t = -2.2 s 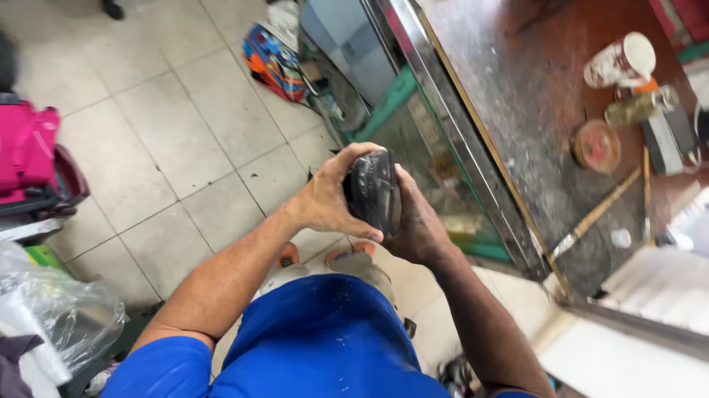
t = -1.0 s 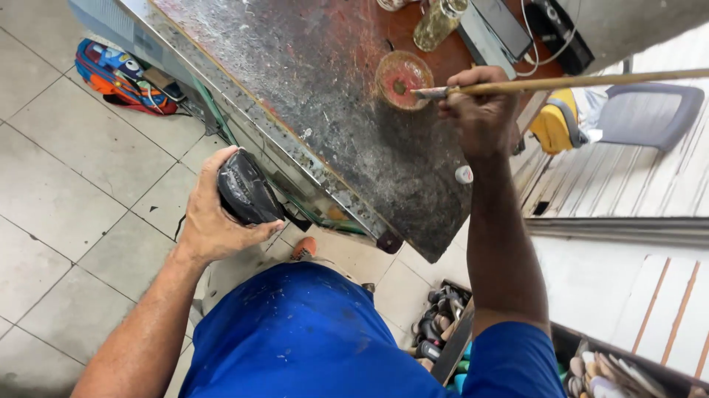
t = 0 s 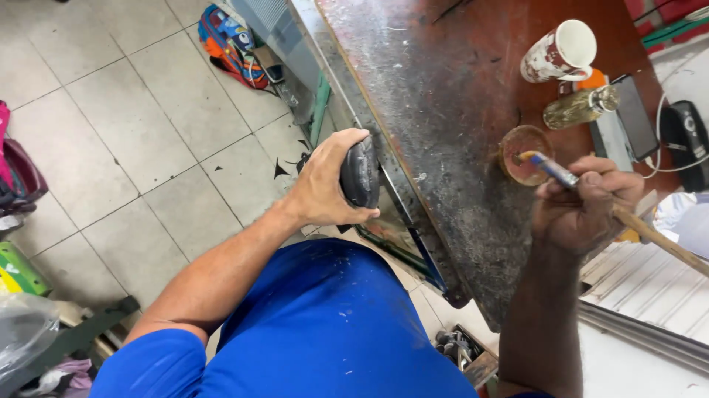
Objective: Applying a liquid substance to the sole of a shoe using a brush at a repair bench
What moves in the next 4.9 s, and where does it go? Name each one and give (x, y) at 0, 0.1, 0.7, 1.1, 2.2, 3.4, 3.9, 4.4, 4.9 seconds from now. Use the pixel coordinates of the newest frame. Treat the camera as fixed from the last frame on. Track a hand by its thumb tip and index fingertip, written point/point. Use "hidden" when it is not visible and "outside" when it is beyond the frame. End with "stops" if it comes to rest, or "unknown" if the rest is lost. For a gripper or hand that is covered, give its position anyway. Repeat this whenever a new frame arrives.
black sneaker: (359, 175) (358, 176) (329, 185) (328, 188) (329, 195) (317, 197) (278, 196) (243, 198) (235, 202)
long wooden-handled brush: (623, 216) (586, 215) (400, 230) (380, 228) (376, 258) (375, 257) (432, 221) (214, 277) (248, 196)
left hand: (376, 212)/(365, 134) (375, 213)/(365, 135) (350, 225)/(348, 147) (345, 223)/(346, 146) (340, 231)/(351, 154) (326, 232)/(336, 159) (318, 239)/(333, 169) (299, 238)/(316, 178) (292, 244)/(306, 181)
right hand: (590, 180)/(597, 189) (549, 184)/(531, 176) (390, 188)/(408, 179) (386, 190)/(401, 184) (377, 196)/(398, 194) (364, 198)/(382, 201) (370, 196)/(385, 201) (335, 206)/(347, 211) (338, 203)/(347, 211)

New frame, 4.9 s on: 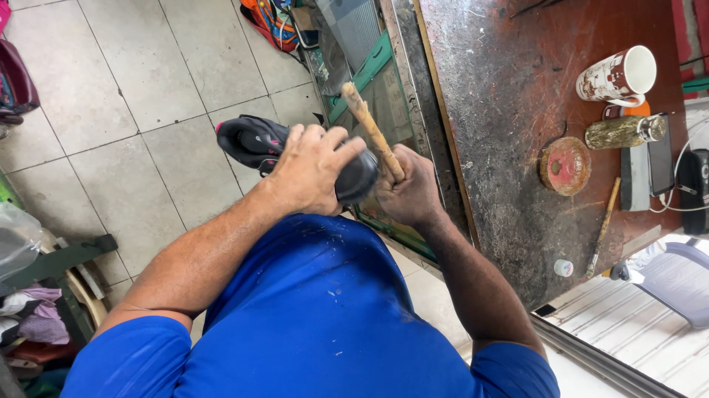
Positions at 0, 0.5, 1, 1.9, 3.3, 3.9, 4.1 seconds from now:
black sneaker: (286, 153) (294, 135) (308, 135) (339, 143) (346, 154) (372, 132) (389, 138)
long wooden-handled brush: (373, 133) (557, 171) (556, 156) (541, 208) (592, 181) outside outside
left hand: (332, 206)/(361, 147) (328, 187)/(350, 108) (339, 186)/(365, 109) (345, 189)/(368, 106) (349, 194)/(372, 121) (350, 150)/(383, 95) (376, 165)/(402, 96)
right hand: (388, 175)/(398, 184) (450, 158)/(436, 166) (419, 146)/(431, 147) (402, 160)/(415, 167) (390, 199)/(406, 193) (589, 171)/(596, 170) (593, 172)/(601, 172)

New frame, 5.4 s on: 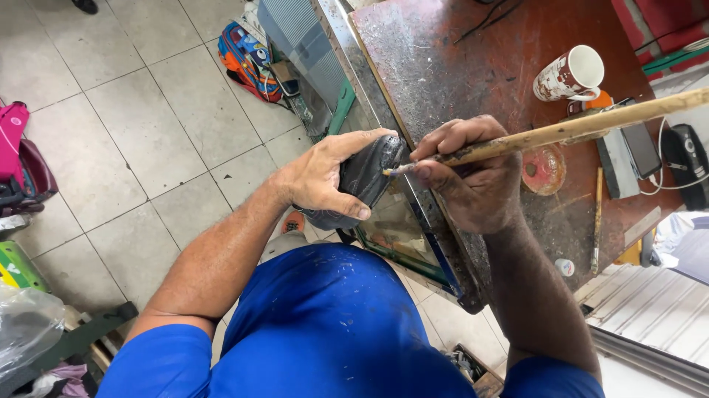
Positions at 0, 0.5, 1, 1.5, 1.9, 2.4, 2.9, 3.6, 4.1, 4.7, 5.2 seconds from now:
black sneaker: (361, 180) (357, 184) (350, 193) (343, 190) (348, 179) (336, 177) (327, 171) (319, 160) (311, 121) (326, 173) (361, 209)
long wooden-handled brush: (548, 135) (545, 139) (518, 149) (520, 146) (540, 142) (522, 142) (506, 133) (486, 116) (536, 108) (693, 181) (644, 208)
left hand: (368, 214)/(395, 129) (348, 180)/(377, 145) (337, 165)/(367, 144) (319, 179)/(357, 148) (331, 226)/(368, 143) (347, 227)/(352, 126) (351, 216)/(346, 131) (329, 204)/(339, 119) (304, 164)/(325, 82) (314, 110)/(322, 125) (358, 152)/(380, 164)
right hand: (420, 162)/(449, 149) (398, 160)/(429, 156) (371, 169)/(399, 167) (379, 152)/(402, 163) (396, 118)/(430, 147) (398, 142)/(430, 141) (396, 143)/(423, 137) (371, 141)/(402, 133) (457, 139)/(425, 131) (554, 165)/(561, 166) (585, 179)/(610, 185)

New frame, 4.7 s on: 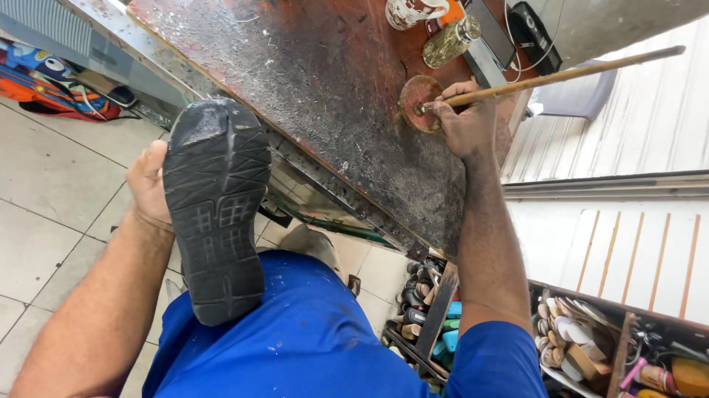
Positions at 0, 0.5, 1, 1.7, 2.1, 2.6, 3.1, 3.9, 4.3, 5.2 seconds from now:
black sneaker: (218, 208) (277, 224) (279, 242) (286, 231) (284, 222) (281, 224) (290, 222) (289, 233) (277, 235) (308, 254)
long wooden-handled brush: (551, 77) (525, 129) (479, 156) (487, 117) (488, 93) (479, 99) (494, 122) (457, 98) (544, 90) (486, 173)
left hand: (159, 146)/(180, 160) (240, 169)/(272, 169) (240, 184)/(260, 191) (273, 178)/(272, 160) (278, 179)/(278, 156) (258, 186)/(268, 169) (276, 166)/(296, 160) (279, 148)/(319, 153) (257, 154)/(305, 159) (263, 198)/(307, 190)
right hand: (437, 99)/(443, 99) (469, 118)/(492, 115) (376, 192)/(395, 174) (375, 173)/(387, 166) (378, 143)/(389, 138) (350, 157)/(362, 151) (381, 151)/(398, 145) (325, 142)/(341, 137) (444, 84)/(458, 90) (420, 189)/(440, 169)

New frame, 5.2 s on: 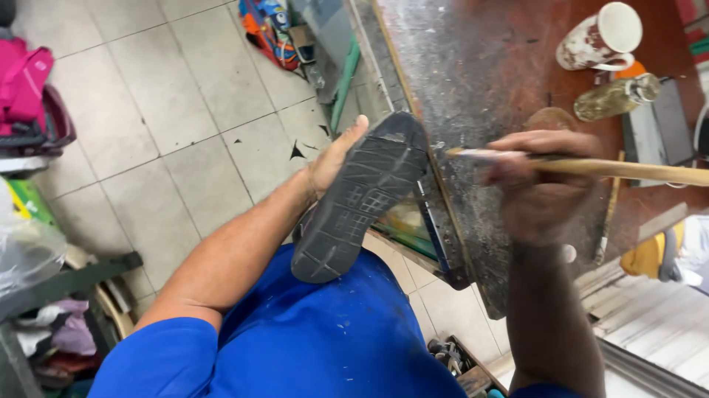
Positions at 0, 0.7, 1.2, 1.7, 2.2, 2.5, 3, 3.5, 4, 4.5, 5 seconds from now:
black sneaker: (360, 197) (264, 207) (205, 197) (242, 195) (270, 190) (287, 186) (297, 184) (291, 175) (349, 178) (369, 192) (366, 201)
long wooden-handled brush: (582, 167) (377, 115) (311, 122) (333, 109) (418, 128) (468, 116) (494, 116) (677, 180) outside (512, 202) (513, 156)
left hand: (357, 123)/(394, 144) (266, 124)/(300, 132) (206, 129)/(249, 135) (247, 117)/(284, 151) (279, 118)/(294, 162) (299, 117)/(315, 163) (312, 112)/(345, 146) (302, 104)/(330, 153) (360, 97)/(399, 142) (381, 119)/(403, 130) (381, 133)/(402, 124)
right hand: (501, 149)/(532, 148) (263, 127)/(285, 122) (225, 118)/(254, 123) (228, 100)/(256, 108) (274, 122)/(307, 126) (332, 114)/(359, 120) (345, 122)/(368, 127) (545, 130)/(556, 143) (558, 131)/(570, 134) (403, 187)/(432, 189) (389, 145)/(410, 149)

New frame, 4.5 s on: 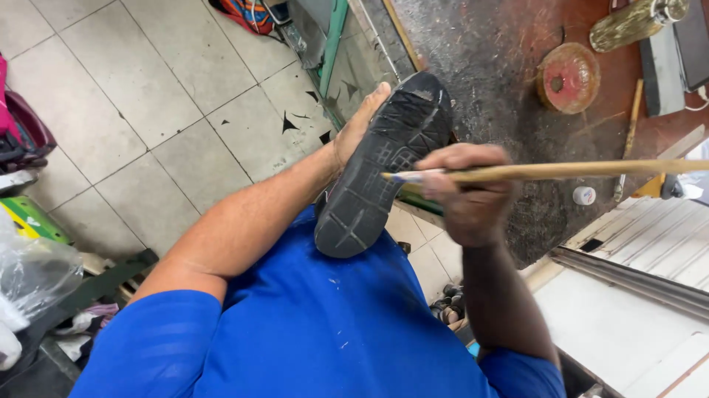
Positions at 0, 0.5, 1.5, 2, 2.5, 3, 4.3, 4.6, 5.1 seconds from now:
black sneaker: (381, 166) (378, 175) (375, 172) (371, 173) (369, 173) (371, 171) (407, 110) (404, 120) (405, 109)
long wooden-handled brush: (548, 170) (549, 122) (535, 214) (574, 88) (535, 45) (546, 92) outside (606, 106) (624, 135)
left hand: (384, 86)/(408, 94) (386, 101)/(406, 87) (387, 100)/(407, 86) (388, 93)/(406, 89) (385, 87)/(395, 96) (369, 97)/(386, 91) (340, 129)/(367, 77) (327, 138)/(348, 88) (384, 173)/(373, 91)
right hand: (428, 166)/(459, 165) (409, 124)/(432, 125) (376, 177)/(396, 184) (421, 102)/(429, 115) (415, 85)/(430, 88) (360, 177)/(375, 168) (612, 74)/(631, 78) (452, 103)/(478, 98) (440, 98)/(462, 102)

